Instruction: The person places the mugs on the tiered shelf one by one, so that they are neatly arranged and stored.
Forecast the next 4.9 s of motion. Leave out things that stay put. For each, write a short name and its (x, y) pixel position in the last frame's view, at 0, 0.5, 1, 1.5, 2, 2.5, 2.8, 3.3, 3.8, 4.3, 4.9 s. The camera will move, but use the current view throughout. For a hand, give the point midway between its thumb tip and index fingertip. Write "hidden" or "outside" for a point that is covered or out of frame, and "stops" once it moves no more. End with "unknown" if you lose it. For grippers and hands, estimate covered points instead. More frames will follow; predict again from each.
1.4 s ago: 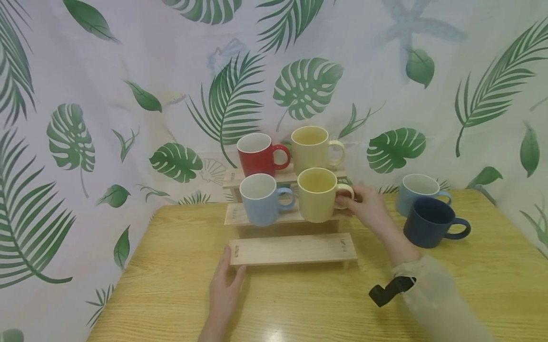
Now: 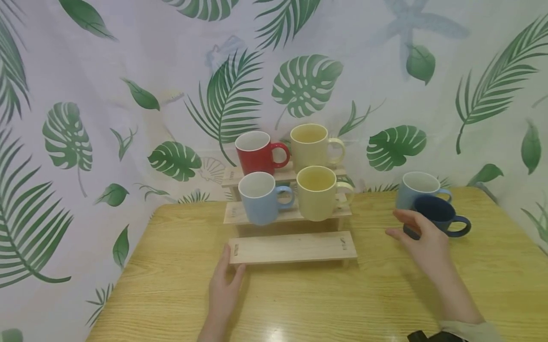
dark blue mug: (432, 215) (432, 215) (432, 215) (432, 215) (425, 221) (420, 222) (420, 222) (416, 225) (409, 228) (398, 235) (392, 236)
right hand: (389, 216) (441, 210) (456, 221) (453, 222) (443, 227) (430, 232) (432, 226) (427, 233) (421, 234) (411, 237) (405, 238)

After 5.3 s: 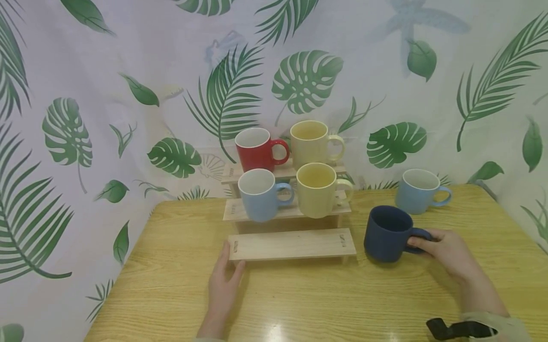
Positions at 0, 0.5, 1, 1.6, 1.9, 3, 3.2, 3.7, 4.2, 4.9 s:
dark blue mug: (388, 234) (377, 228) (351, 238) (311, 239) (287, 243) (265, 241) stops
right hand: (403, 234) (394, 229) (371, 235) (333, 235) (312, 237) (291, 234) (291, 233) (290, 232) (288, 226) (321, 239)

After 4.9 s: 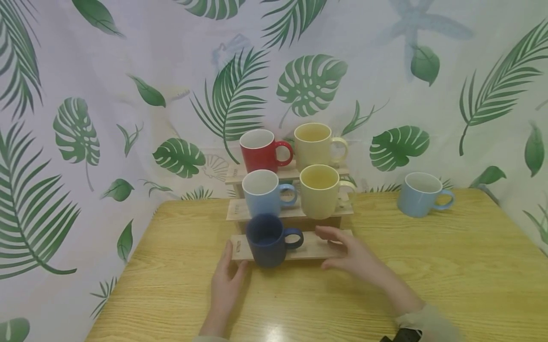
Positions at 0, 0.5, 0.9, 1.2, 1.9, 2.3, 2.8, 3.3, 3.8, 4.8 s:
light blue mug: (420, 194) (420, 194) (420, 194) (420, 194) (419, 195) (417, 196) (414, 198) (412, 198) (400, 205) (384, 228)
right hand: (323, 240) (357, 231) (382, 207) (403, 191) (422, 196) (424, 196) (420, 205) (423, 211) (415, 219) (403, 238)

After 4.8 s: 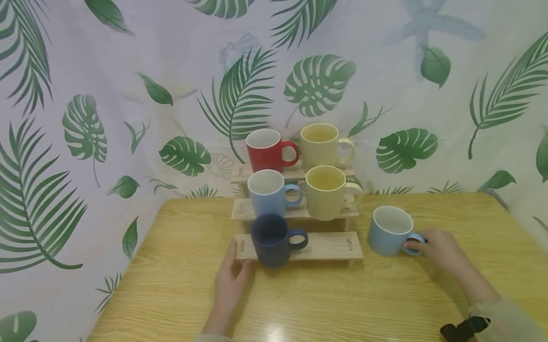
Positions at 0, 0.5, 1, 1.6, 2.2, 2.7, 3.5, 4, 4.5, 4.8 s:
light blue mug: (390, 231) (386, 238) (390, 233) (382, 236) (359, 248) (339, 248) (331, 244) stops
right hand: (409, 241) (404, 245) (405, 241) (398, 242) (378, 247) (362, 245) (354, 240) stops

